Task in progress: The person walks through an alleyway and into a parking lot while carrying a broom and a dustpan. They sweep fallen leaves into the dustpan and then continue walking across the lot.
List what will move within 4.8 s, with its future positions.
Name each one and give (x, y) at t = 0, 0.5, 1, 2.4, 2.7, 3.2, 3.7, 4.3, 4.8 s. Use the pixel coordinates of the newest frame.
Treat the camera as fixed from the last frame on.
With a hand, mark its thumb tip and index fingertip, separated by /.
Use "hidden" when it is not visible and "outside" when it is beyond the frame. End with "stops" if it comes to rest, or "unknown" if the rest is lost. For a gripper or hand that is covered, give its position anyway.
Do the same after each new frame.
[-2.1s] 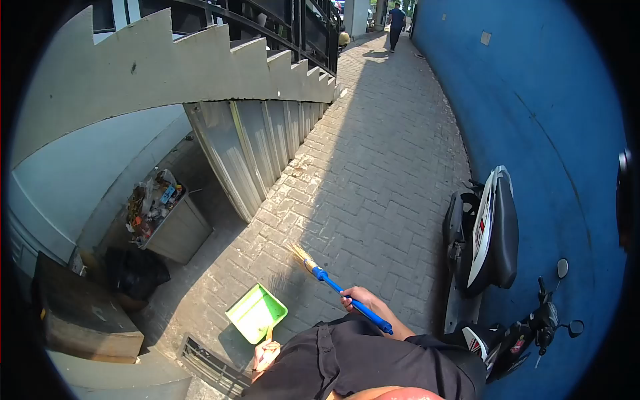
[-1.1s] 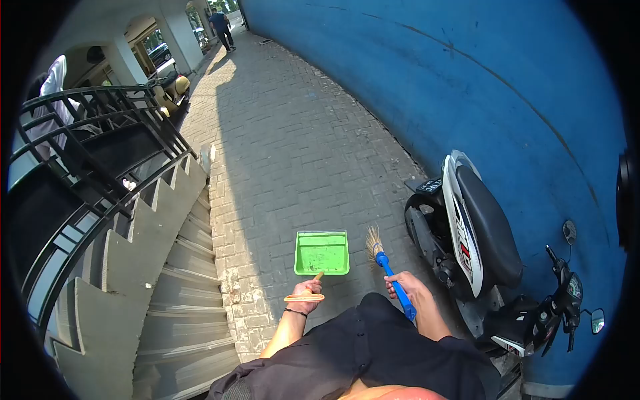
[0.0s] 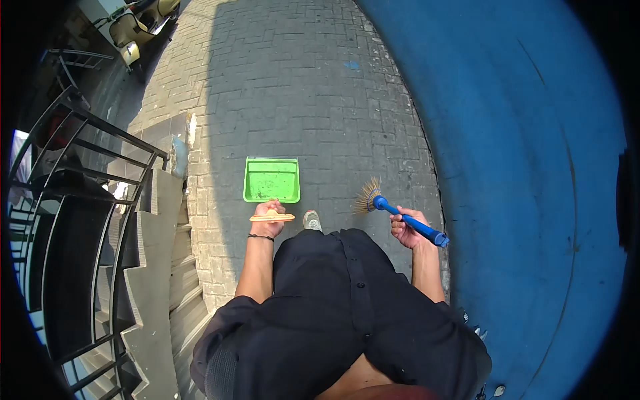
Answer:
green dustpan with orange handle: (272, 182) (270, 41) outside outside outside outside outside outside outside
straw broom with blue handle: (398, 213) (345, 54) outside outside outside outside outside outside outside
left hand: (276, 199)/(276, 200) (258, 54)/(258, 55) outside outside outside outside outside outside outside
right hand: (401, 206)/(397, 214) (342, 49)/(344, 51) outside outside outside outside outside outside outside

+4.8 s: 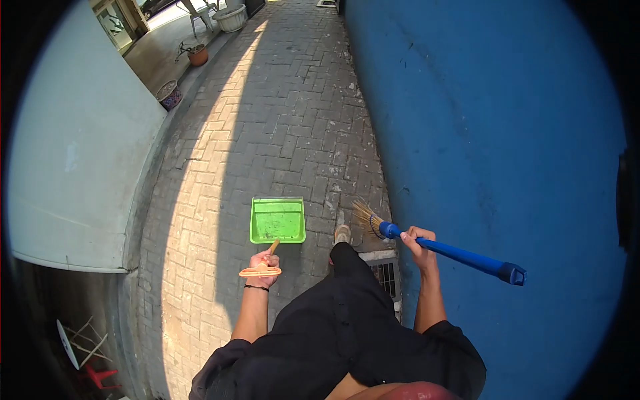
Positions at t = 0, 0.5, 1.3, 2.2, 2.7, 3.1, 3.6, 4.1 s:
green dustpan with orange handle: (277, 222) (280, 70) (293, 5) outside outside outside outside outside
straw broom with blue handle: (432, 245) (374, 66) (341, 11) outside outside outside stops
left hand: (270, 249)/(271, 251) (271, 89)/(271, 91) (286, 7)/(289, 9) outside outside outside outside outside
right hand: (404, 235)/(414, 245) (360, 70)/(369, 75) (335, 11)/(340, 13) outside outside outside stops

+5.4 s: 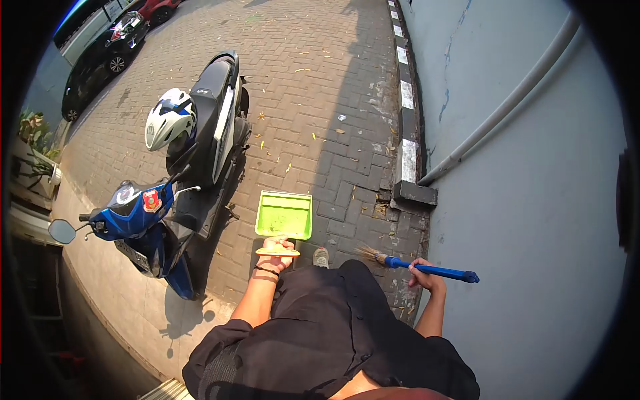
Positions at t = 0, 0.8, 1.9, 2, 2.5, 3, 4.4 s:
green dustpan with orange handle: (284, 217) (325, 36) outside outside outside outside outside
straw broom with blue handle: (417, 267) (384, 36) outside outside outside outside outside
left hand: (285, 235)/(283, 235) (318, 40)/(324, 44) outside outside outside outside outside
right hand: (411, 268)/(413, 269) (378, 35)/(379, 40) outside outside outside outside outside

